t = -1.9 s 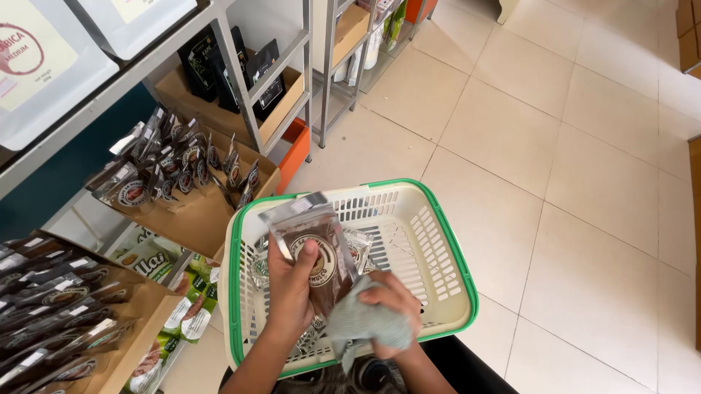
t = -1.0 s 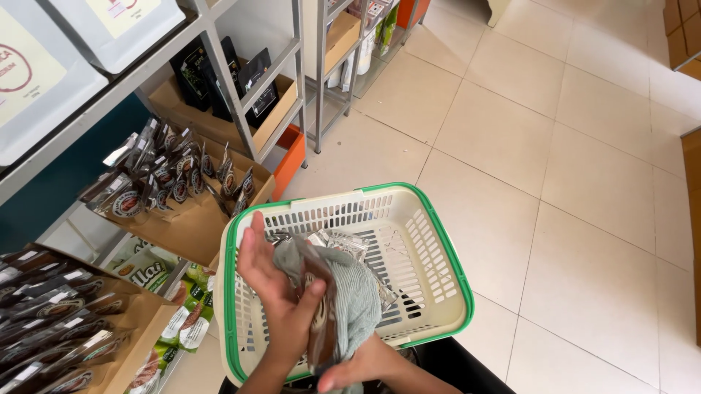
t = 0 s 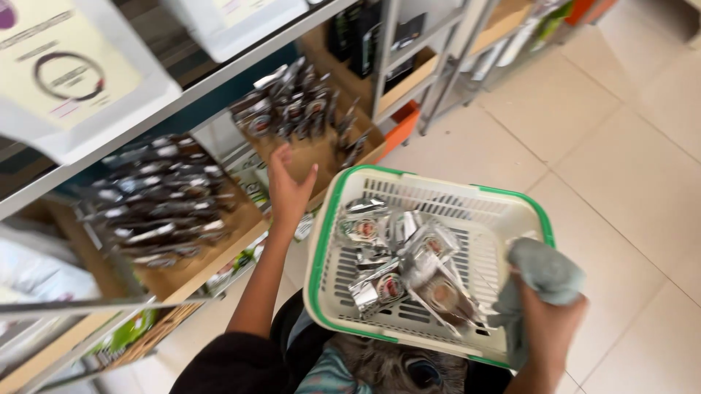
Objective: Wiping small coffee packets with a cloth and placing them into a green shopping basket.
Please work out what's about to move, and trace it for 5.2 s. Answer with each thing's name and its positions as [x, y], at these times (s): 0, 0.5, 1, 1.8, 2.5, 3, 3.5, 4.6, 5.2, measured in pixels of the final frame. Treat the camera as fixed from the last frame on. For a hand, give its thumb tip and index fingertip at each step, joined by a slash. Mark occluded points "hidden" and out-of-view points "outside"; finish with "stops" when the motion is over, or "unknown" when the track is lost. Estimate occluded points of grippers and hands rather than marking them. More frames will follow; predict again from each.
grey-green cloth: [539, 282] [530, 298] [520, 274] [449, 260] [417, 275] [435, 323] [419, 322] [520, 289] [503, 288]
small foil coffee packet: [254, 118] [254, 114] [293, 147] [414, 240] [373, 250] [428, 295] [436, 282] [362, 224] [362, 224]
left hand: [315, 166]/[287, 145] [281, 133]/[269, 126] [265, 154]/[266, 149] [382, 247]/[389, 248] [302, 212]/[314, 212] [412, 240]/[423, 252] [394, 218]/[404, 225] [340, 147]/[334, 148] [309, 138]/[306, 145]
right hand: [516, 270]/[535, 261] [539, 309]/[542, 285] [567, 282]/[552, 267] [446, 266]/[462, 242] [412, 282]/[415, 266] [434, 311]/[430, 274] [437, 280]/[425, 260] [518, 283]/[553, 259] [508, 283]/[534, 253]

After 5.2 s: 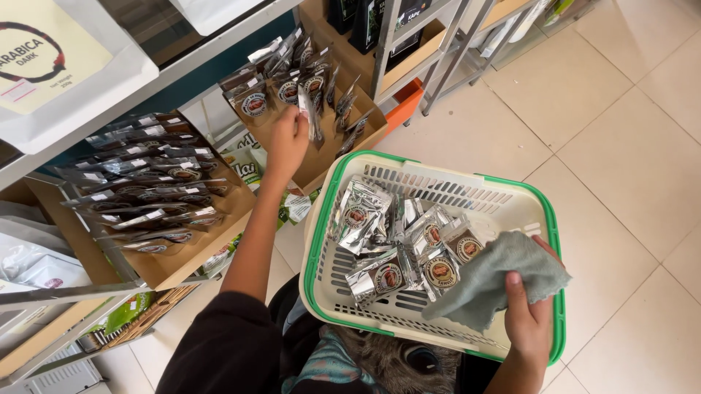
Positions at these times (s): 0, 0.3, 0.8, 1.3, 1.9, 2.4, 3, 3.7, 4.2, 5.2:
grey-green cloth: [504, 277] [459, 246] [471, 244] [446, 264] [426, 310] [477, 289] [464, 298] [529, 283] [543, 279] [436, 258]
small foil coffee packet: [309, 114] [392, 167] [420, 222] [403, 203] [410, 234] [448, 266] [369, 227] [413, 218] stops
small foil coffee packet: hidden hidden hidden hidden hidden hidden hidden [283, 108] [279, 114] [410, 265]
left hand: [305, 116]/[301, 123] [356, 172]/[358, 175] [397, 227]/[394, 233] [410, 229]/[422, 225] [388, 229]/[429, 215] [434, 294]/[464, 224] [335, 196]/[368, 198] [298, 116]/[283, 102] [268, 115]/[263, 126] [399, 212]/[415, 200]
right hand: [509, 272]/[537, 242] [440, 254]/[462, 242] [466, 249]/[504, 204] [464, 248]/[496, 234] [405, 315]/[459, 263] [448, 267]/[457, 237] [469, 293]/[468, 262] [525, 275]/[559, 263] [551, 269]/[609, 261] [426, 266]/[446, 233]

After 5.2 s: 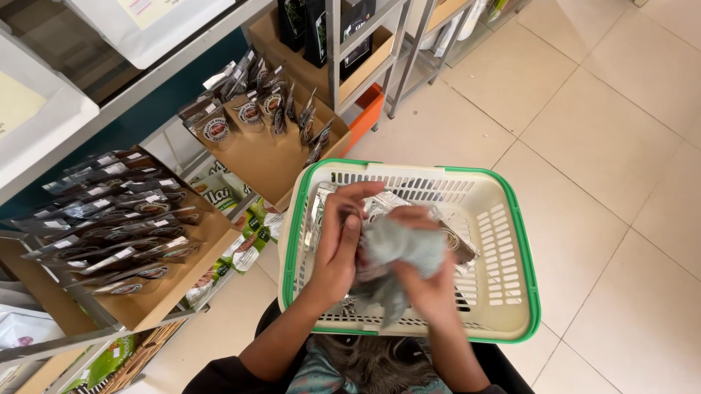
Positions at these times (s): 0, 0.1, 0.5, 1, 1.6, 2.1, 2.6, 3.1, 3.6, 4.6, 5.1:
grey-green cloth: [401, 254] [386, 250] [369, 262] [364, 280] [460, 260] [451, 266] [447, 257] [403, 257] [412, 259] [428, 266] [412, 269]
small foil coffee packet: [367, 263] [365, 272] [335, 258] [307, 240] [386, 267] stops
small foil coffee packet: hidden hidden hidden hidden [309, 144] [316, 147] [251, 148] [374, 224] [362, 222] [374, 201] [408, 219]
left hand: [354, 215]/[369, 202] [364, 221]/[377, 207] [358, 222]/[395, 205] [312, 198]/[323, 201] [345, 224]/[329, 204] [311, 160]/[302, 156] [250, 153]/[242, 166] [361, 234]/[361, 239] [319, 212]/[325, 218] [336, 193]/[342, 196] [389, 259]/[427, 206]
right hand: [393, 263]/[405, 228] [378, 255]/[382, 229] [375, 269]/[366, 242] [365, 289]/[356, 268] [462, 251]/[471, 230] [451, 263]/[455, 239] [448, 252]/[457, 221] [423, 231]/[437, 220] [432, 244]/[444, 231] [420, 253]/[449, 228] [412, 255]/[430, 224]

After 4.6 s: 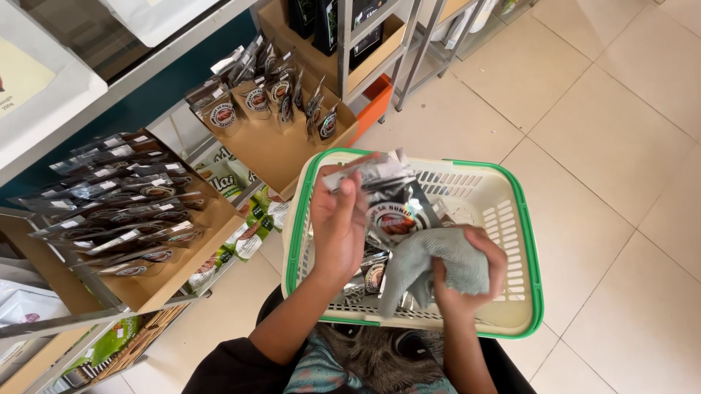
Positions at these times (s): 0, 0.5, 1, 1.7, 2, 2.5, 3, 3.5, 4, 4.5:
grey-green cloth: [434, 266] [419, 269] [406, 291] [436, 283] [495, 275] [476, 277] [469, 239] [424, 249] [391, 300] [362, 295]
small foil coffee packet: [386, 199] [423, 219] [401, 258] [384, 228] [348, 269] stops
small foil coffee packet: [326, 124] [326, 124] [326, 124] [326, 124] [326, 124] [328, 130] [365, 120] [440, 212] [375, 238] [359, 236]
left hand: [343, 189]/[350, 192] [397, 259]/[435, 205] [368, 313]/[404, 191] [397, 259]/[373, 178] [383, 280]/[381, 212] [322, 132]/[321, 122] [340, 117]/[340, 118] [400, 217]/[399, 220] [360, 167]/[367, 179] [375, 172]/[382, 195]
right hand: [426, 253]/[458, 228] [418, 254]/[439, 223] [398, 265]/[433, 241] [451, 265]/[450, 241] [519, 252]/[531, 241] [487, 260]/[498, 241] [487, 233]/[508, 221] [421, 268]/[405, 243] [398, 280]/[395, 269] [364, 298]/[347, 287]

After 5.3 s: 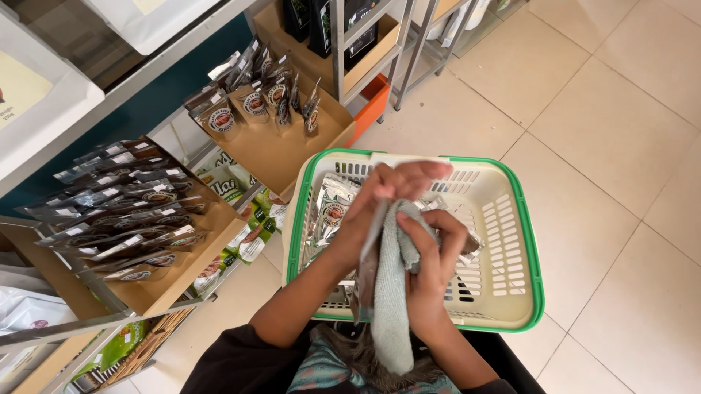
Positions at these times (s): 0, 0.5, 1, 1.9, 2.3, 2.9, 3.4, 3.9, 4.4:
grey-green cloth: [394, 279] [435, 296] [515, 293] [455, 222] [427, 255] [437, 250] [425, 254] [410, 261] [391, 271]
small foil coffee packet: [370, 263] [370, 205] [433, 219] stops
small foil coffee packet: [311, 116] [311, 116] [311, 116] [353, 165] [420, 205] [384, 220] [354, 255] [388, 277] [356, 276]
left hand: [391, 180]/[414, 190] [341, 150]/[335, 153] [359, 144]/[350, 137] [325, 160]/[331, 154] [394, 222]/[395, 226] [339, 193]/[349, 200] [305, 226]/[316, 220] [399, 239]/[390, 234] [338, 237]/[336, 223]
right hand: [390, 244]/[405, 216] [443, 268]/[434, 241] [547, 255]/[546, 240] [452, 228]/[477, 210] [400, 256]/[401, 240] [434, 247]/[441, 234] [414, 270]/[417, 245] [395, 300]/[402, 272] [378, 311]/[375, 268]

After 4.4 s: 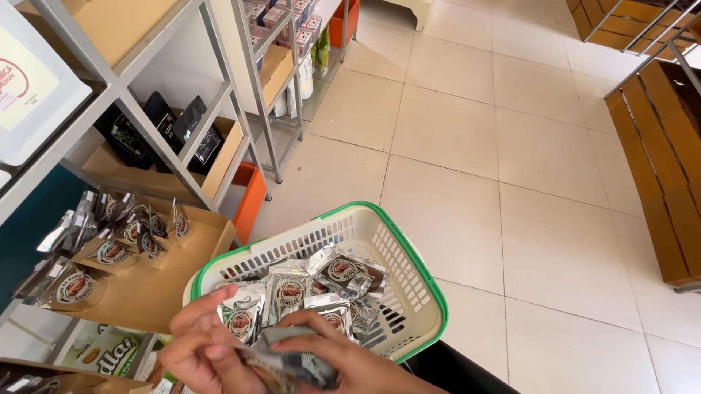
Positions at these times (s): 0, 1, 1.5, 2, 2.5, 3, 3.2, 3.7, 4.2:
grey-green cloth: [294, 348] [418, 313] [404, 322] [385, 289] [323, 315] [329, 332] [323, 343] [322, 370] [339, 353]
small foil coffee packet: [268, 370] [388, 285] stops
small foil coffee packet: [69, 285] [69, 285] [77, 286] [39, 311] [284, 326] [300, 328] [286, 330] [266, 348] [313, 362]
left hand: [205, 352]/[208, 335] [115, 299]/[91, 299] [69, 299]/[49, 306] [32, 340]/[20, 320] [264, 369]/[261, 325] [262, 360]/[295, 313] [239, 325]/[276, 308] [228, 299]/[253, 308] [288, 326]/[300, 331]
right hand: outside/[276, 355] [408, 273]/[417, 252] [392, 282]/[397, 257] [390, 285]/[395, 246] [298, 337]/[303, 325] [333, 305]/[345, 286] [334, 326]/[334, 302] [331, 387]/[325, 370] [305, 347]/[313, 323]

